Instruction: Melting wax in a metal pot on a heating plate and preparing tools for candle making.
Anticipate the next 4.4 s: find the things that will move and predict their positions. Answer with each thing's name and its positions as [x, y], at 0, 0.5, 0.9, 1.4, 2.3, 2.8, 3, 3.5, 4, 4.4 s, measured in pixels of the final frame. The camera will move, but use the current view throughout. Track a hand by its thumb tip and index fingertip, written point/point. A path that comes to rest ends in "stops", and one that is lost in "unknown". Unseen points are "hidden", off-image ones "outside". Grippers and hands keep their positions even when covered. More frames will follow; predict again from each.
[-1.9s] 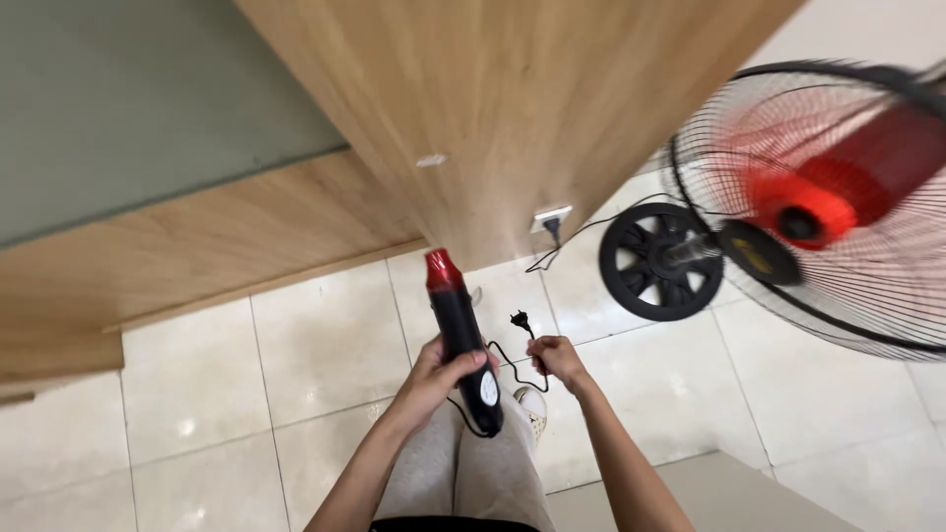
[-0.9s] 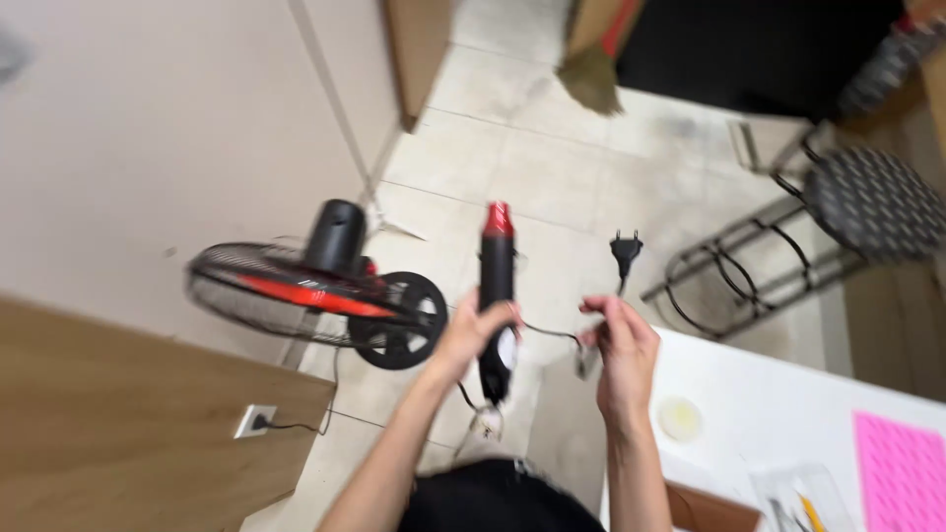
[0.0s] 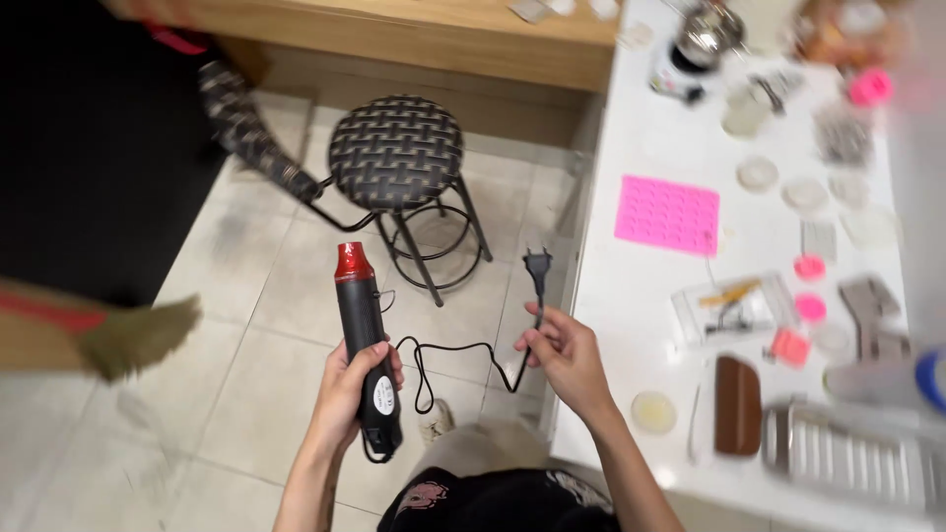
black and red heat gun with cord: [367, 347] [582, 300] outside outside outside [847, 461] [839, 474] [849, 448] stops
left hand: [380, 349]/[388, 341] [563, 284]/[586, 306] [657, 252]/[676, 260] [937, 353]/outside outside [817, 250]/[811, 261] [781, 232]/[777, 241] [664, 164]/[664, 175] [673, 112]/[675, 123] [683, 53]/[684, 65]
right hand: [530, 336]/[525, 307] [548, 317]/[582, 293] outside outside outside [837, 437]/[853, 477] [840, 456]/[860, 505] [851, 411]/[883, 410] [783, 342]/[797, 335] [729, 184]/[736, 187]

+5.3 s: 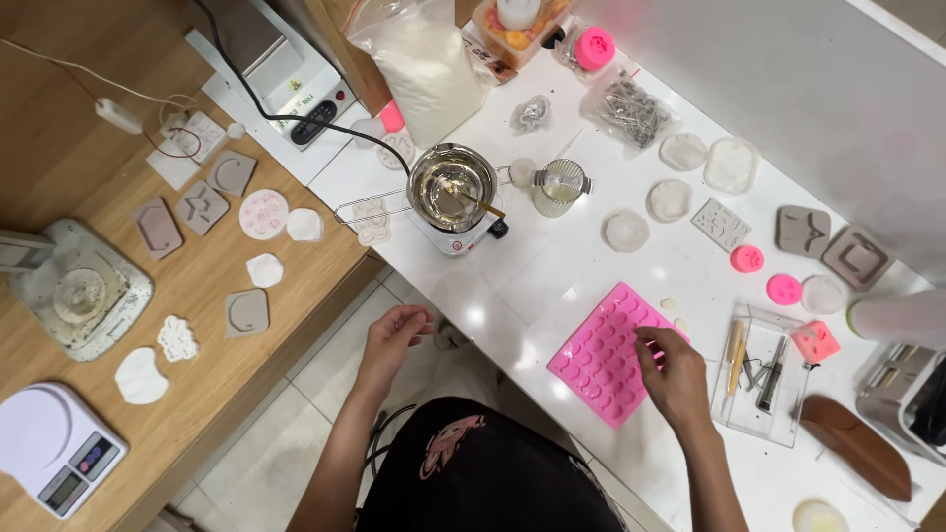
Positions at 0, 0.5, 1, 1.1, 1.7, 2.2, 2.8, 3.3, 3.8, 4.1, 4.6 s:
gold stirring spoon: [477, 202] [477, 202] [477, 202] [477, 202] [477, 202] [477, 202] [478, 194] [466, 180] [469, 196] [477, 187] [482, 163]
left hand: [422, 317]/[428, 311] [384, 226]/[383, 216] [382, 211]/[377, 182] [381, 210]/[378, 186] [382, 208]/[377, 193] [381, 212]/[379, 198] [411, 204]/[401, 213] [406, 202]/[407, 231] [402, 201]/[408, 233] [403, 205]/[409, 239] [396, 207]/[404, 242]
right hand: [639, 348]/[637, 333] [533, 277]/[550, 262] [528, 229]/[530, 230] [514, 231]/[524, 227] [498, 241]/[508, 226] [496, 233]/[507, 228] [503, 204]/[514, 193] [490, 188]/[491, 176] [499, 206]/[494, 202] [509, 196]/[503, 193] [519, 164]/[515, 155]

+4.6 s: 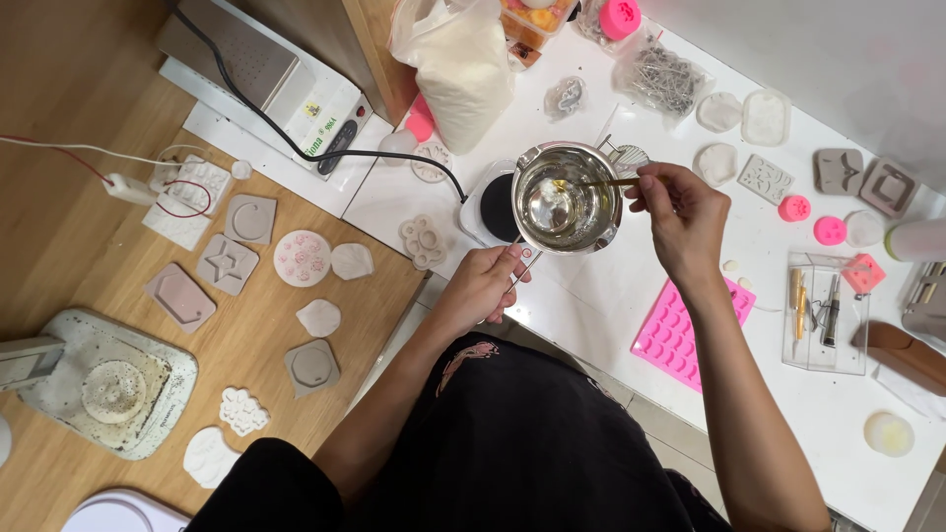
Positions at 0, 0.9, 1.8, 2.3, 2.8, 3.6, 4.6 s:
steel melting pot with wire handle: [566, 198] [568, 188] [570, 194] [562, 192] [582, 184] [618, 178] [512, 150]
gold stirring spoon: [600, 183] [608, 182] [616, 192] [604, 222] [611, 200] [671, 203] [553, 155]
left hand: [512, 245]/[525, 279] [514, 239]/[527, 272] [518, 246]/[530, 280] [512, 245]/[524, 276] [528, 235]/[540, 271] [565, 231]/[578, 266] [472, 227]/[499, 254]
right hand: [645, 179]/[638, 170] [662, 177]/[651, 173] [664, 192]/[650, 189] [650, 218]/[639, 220] [656, 198]/[643, 201] [719, 186]/[703, 189] [812, 125]/[806, 91]

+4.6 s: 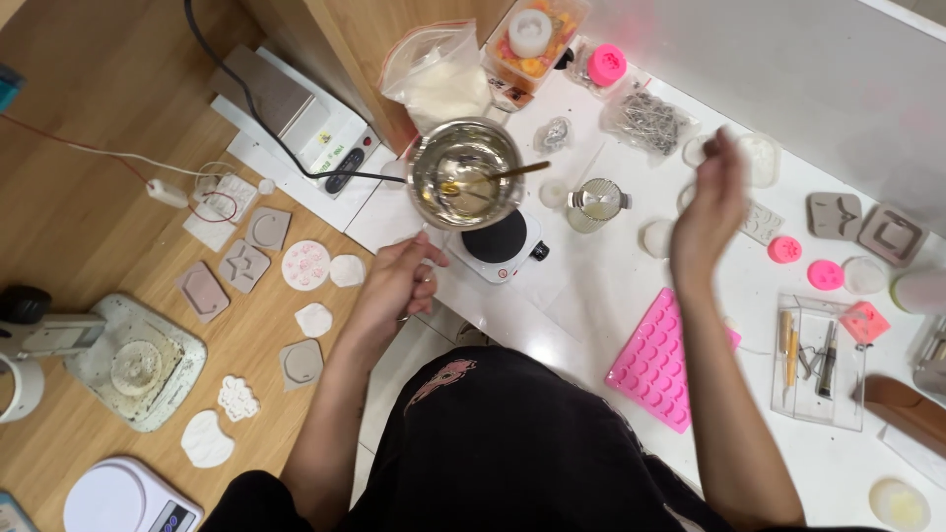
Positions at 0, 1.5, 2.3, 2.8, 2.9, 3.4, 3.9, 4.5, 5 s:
steel melting pot with wire handle: [464, 173] [389, 176] [414, 182] [498, 188] [509, 187] [517, 187] [507, 184] stops
gold stirring spoon: [495, 177] [420, 175] [446, 182] [516, 194] [524, 189] [562, 197] [557, 193] [550, 205] [538, 212]
left hand: [419, 235]/[444, 262] [349, 237]/[377, 261] [370, 240]/[399, 266] [447, 247]/[465, 276] [455, 245]/[472, 276] [465, 243]/[481, 277] [459, 242]/[472, 277] stops
right hand: [714, 157]/[719, 128] [542, 325]/[513, 302] [555, 179]/[554, 172] [566, 192]/[572, 206] [575, 185]/[576, 194] [613, 185]/[600, 180] [603, 193]/[591, 188] [600, 204]/[590, 201] [584, 209]/[574, 204]

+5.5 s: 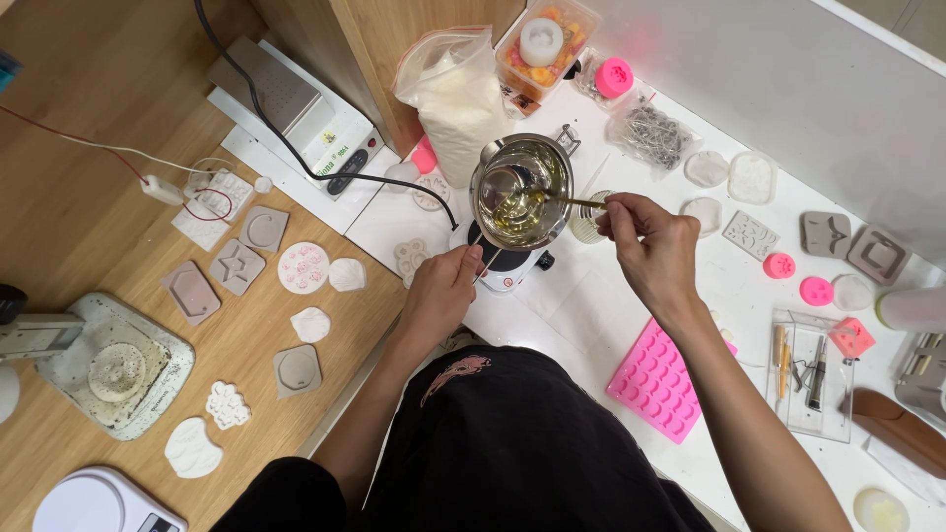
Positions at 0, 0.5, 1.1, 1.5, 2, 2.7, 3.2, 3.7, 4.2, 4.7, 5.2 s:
gold stirring spoon: [569, 201] [570, 202] [560, 227] [565, 202] [559, 232] [556, 239] [566, 209] [549, 232] [555, 221] [562, 221] [562, 233]
left hand: [472, 244]/[484, 282] [469, 242]/[476, 281] [471, 240]/[470, 280] [470, 241]/[463, 280] [471, 239]/[464, 278] [470, 241]/[463, 279] [471, 242]/[461, 279] [469, 242]/[459, 280] [469, 241]/[459, 280] [467, 244]/[465, 284] [464, 250]/[467, 290]
right hand: [617, 208]/[606, 200] [615, 217]/[602, 206] [605, 240]/[589, 230] [608, 219]/[596, 209] [599, 245]/[585, 236] [592, 256]/[579, 247] [605, 227]/[594, 219] [588, 248]/[577, 241] [592, 239]/[583, 232] [596, 239]/[587, 230] [605, 251]/[595, 243]

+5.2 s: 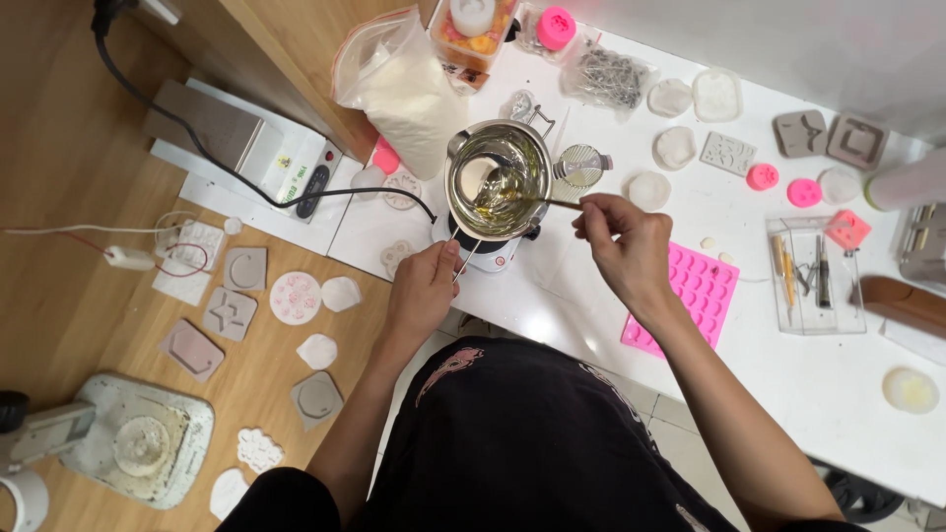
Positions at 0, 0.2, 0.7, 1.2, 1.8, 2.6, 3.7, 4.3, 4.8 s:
steel melting pot with wire handle: [498, 179] [502, 181] [495, 188] [348, 211] [312, 295] [313, 308] outside [188, 400] [349, 237]
gold stirring spoon: [542, 201] [539, 206] [530, 225] [396, 224] [363, 288] [359, 300] [282, 500] [237, 382] [393, 259]
translucent flower-shaped silicone mold: [396, 259] [396, 259] [396, 259] [396, 259] [396, 259] [396, 259] [396, 259] [398, 261] [449, 289]
left hand: [450, 243]/[462, 281] [448, 239]/[460, 278] [435, 240]/[447, 277] [322, 297]/[351, 318] [314, 383]/[352, 394] [320, 394]/[359, 403] outside [200, 492]/[244, 492] [303, 315]/[324, 344]
right hand: [590, 209]/[578, 202] [579, 217]/[569, 212] [588, 225]/[588, 207] [569, 287]/[562, 279] [534, 295]/[513, 255] [567, 259]/[572, 258] [443, 318]/[451, 296] [399, 284]/[422, 252] [449, 300]/[461, 284]

